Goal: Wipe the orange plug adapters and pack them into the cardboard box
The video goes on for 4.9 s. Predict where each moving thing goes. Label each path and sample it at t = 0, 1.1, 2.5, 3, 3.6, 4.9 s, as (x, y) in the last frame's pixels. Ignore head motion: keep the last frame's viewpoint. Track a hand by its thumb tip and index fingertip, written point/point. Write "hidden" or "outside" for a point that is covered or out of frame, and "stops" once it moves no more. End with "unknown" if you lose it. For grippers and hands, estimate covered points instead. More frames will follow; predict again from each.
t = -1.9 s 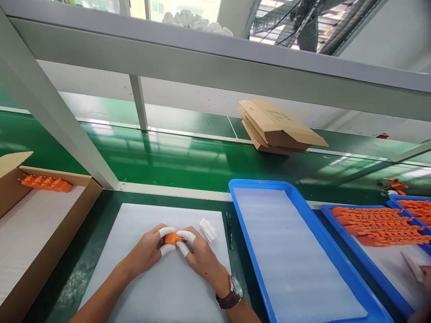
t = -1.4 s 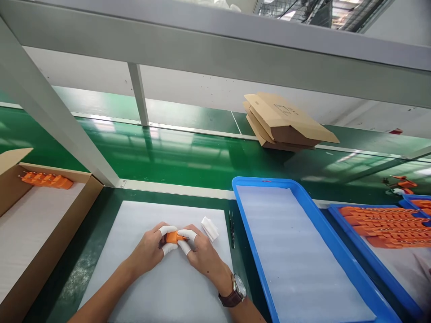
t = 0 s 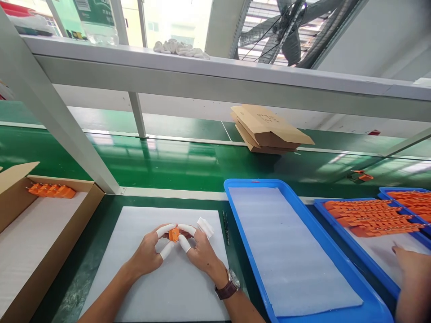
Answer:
orange plug adapter: (174, 234) (174, 234) (173, 232) (171, 229) (167, 223) (168, 226)
left hand: (171, 241)/(178, 225) (171, 241)/(177, 226) (170, 240)/(175, 224) (168, 237)/(173, 221) (166, 231)/(166, 216) (167, 232)/(169, 222)
right hand: (181, 236)/(176, 226) (184, 231)/(175, 226) (181, 239)/(174, 227) (186, 234)/(180, 227) (176, 248)/(170, 234) (173, 249)/(167, 239)

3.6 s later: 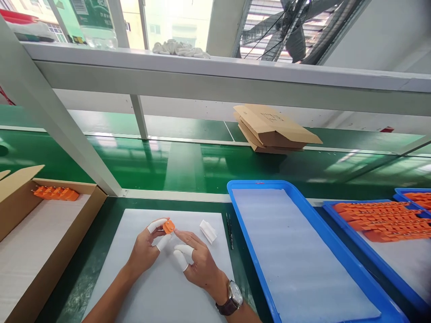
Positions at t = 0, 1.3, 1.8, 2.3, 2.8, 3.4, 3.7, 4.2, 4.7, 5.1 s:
white wiping cloth: (208, 231) (208, 231) (208, 231) (203, 230) (165, 238) (172, 228) (179, 226) (176, 234) stops
right hand: (178, 253)/(171, 239) (174, 254)/(168, 244) (173, 254)/(171, 256) (214, 239)/(205, 239) (180, 242)/(165, 240) (187, 239)/(172, 232) (190, 237)/(180, 228) (188, 243)/(174, 239) (189, 246)/(174, 242) (190, 244)/(175, 238)

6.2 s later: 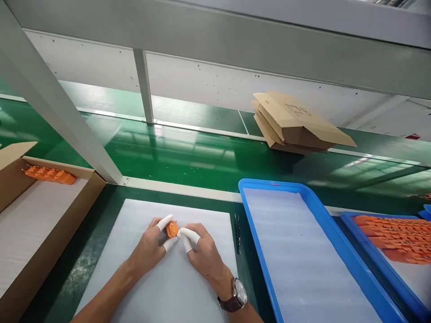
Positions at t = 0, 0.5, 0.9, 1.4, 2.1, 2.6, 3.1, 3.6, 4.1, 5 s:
orange plug adapter: (172, 230) (172, 230) (172, 230) (172, 231) (171, 231) (172, 231) (173, 233) (172, 231) (168, 232) (174, 238)
white wiping cloth: (180, 233) (179, 231) (179, 232) (181, 231) (178, 233) (180, 229) (178, 228) (181, 231) (168, 242) (184, 228)
left hand: (172, 235)/(175, 215) (172, 235)/(175, 215) (172, 234)/(175, 215) (172, 235)/(175, 215) (172, 234)/(176, 217) (172, 234)/(177, 217) (169, 237)/(178, 216) (172, 235)/(174, 215) (168, 235)/(170, 226) (174, 246)/(180, 220)
right hand: (190, 238)/(179, 231) (190, 238)/(177, 228) (186, 236)/(178, 230) (188, 234)/(180, 228) (183, 233)/(178, 230) (185, 231)/(179, 227) (184, 233)/(177, 228) (185, 234)/(178, 228) (176, 245)/(168, 239) (190, 232)/(184, 228)

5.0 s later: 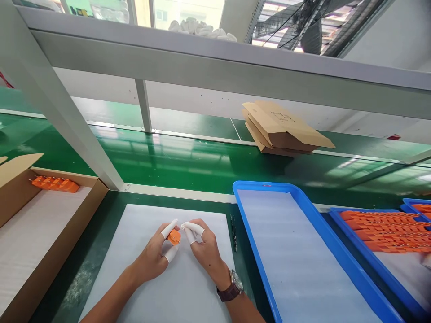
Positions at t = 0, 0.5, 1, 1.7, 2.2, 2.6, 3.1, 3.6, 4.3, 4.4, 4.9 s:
orange plug adapter: (174, 237) (170, 232) (173, 238) (173, 229) (173, 227) (172, 228) (174, 230) stops
white wiping cloth: (183, 227) (190, 227) (185, 229) (180, 233) (182, 232) (178, 236) (181, 235) (182, 236) (181, 238) (184, 235) (181, 238)
left hand: (174, 244)/(179, 219) (167, 239)/(176, 225) (169, 245)/(180, 229) (171, 236)/(172, 218) (172, 236)/(170, 216) (170, 235)/(171, 217) (171, 236)/(174, 220) (172, 237)/(177, 225) stops
right hand: (189, 230)/(183, 226) (197, 228)/(192, 220) (191, 233)/(182, 227) (184, 239)/(177, 231) (188, 237)/(180, 228) (187, 243)/(176, 232) (192, 243)/(179, 235) (192, 243)/(182, 237) (189, 242)/(179, 239) (193, 241)/(180, 235) (189, 244)/(178, 242)

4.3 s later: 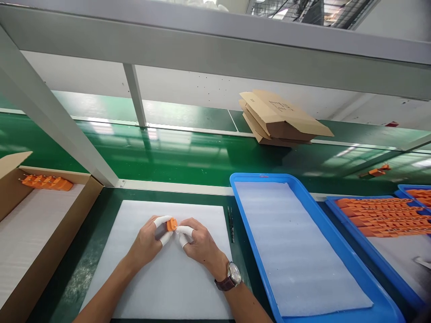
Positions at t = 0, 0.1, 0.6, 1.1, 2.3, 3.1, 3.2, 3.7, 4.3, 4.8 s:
orange plug adapter: (170, 225) (171, 225) (170, 225) (170, 225) (170, 225) (174, 250) (173, 248) (166, 219) (166, 222) (162, 221)
white wiping cloth: (178, 231) (180, 228) (178, 232) (179, 230) (172, 234) (188, 242) (189, 242) (179, 226) (200, 214) (197, 216)
left hand: (168, 230)/(173, 219) (168, 230)/(173, 219) (168, 230)/(173, 219) (168, 230)/(173, 218) (168, 230)/(168, 211) (169, 244)/(177, 216) (169, 245)/(176, 215) (168, 230)/(160, 205) (164, 229)/(169, 213) (161, 228)/(162, 206)
right hand: (186, 236)/(175, 233) (189, 234)/(177, 229) (186, 237)/(175, 235) (188, 237)/(175, 226) (183, 241)/(170, 234) (180, 240)/(174, 238) (181, 239)/(174, 237) (185, 229)/(177, 226) (208, 219)/(197, 213) (202, 220)/(193, 213)

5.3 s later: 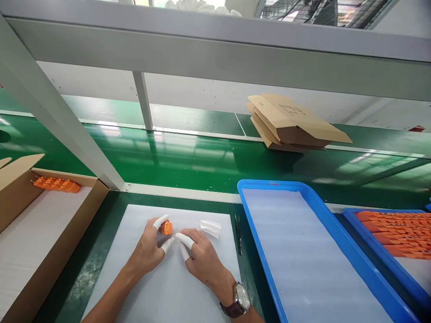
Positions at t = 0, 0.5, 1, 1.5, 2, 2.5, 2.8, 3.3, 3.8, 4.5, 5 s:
orange plug adapter: (166, 229) (170, 233) (169, 233) (173, 239) (174, 239) (174, 241) (175, 241) (175, 241) (176, 244) stops
white wiping cloth: (210, 229) (210, 229) (203, 231) (182, 245) (184, 242) (184, 243) (186, 243) (190, 240) (190, 259) stops
left hand: (169, 237)/(170, 215) (170, 238)/(176, 224) (170, 238)/(175, 226) (173, 243)/(179, 234) (176, 242)/(179, 234) (176, 241)/(179, 233) (176, 242)/(180, 233) (177, 243)/(178, 234) (176, 243)/(179, 239) stops
right hand: (193, 252)/(175, 238) (191, 250)/(174, 237) (210, 239)/(198, 234) (191, 250)/(179, 247) (188, 244)/(182, 240) (183, 241)/(179, 234) (185, 242)/(179, 235) (189, 239)/(185, 229) (185, 244)/(180, 235) stops

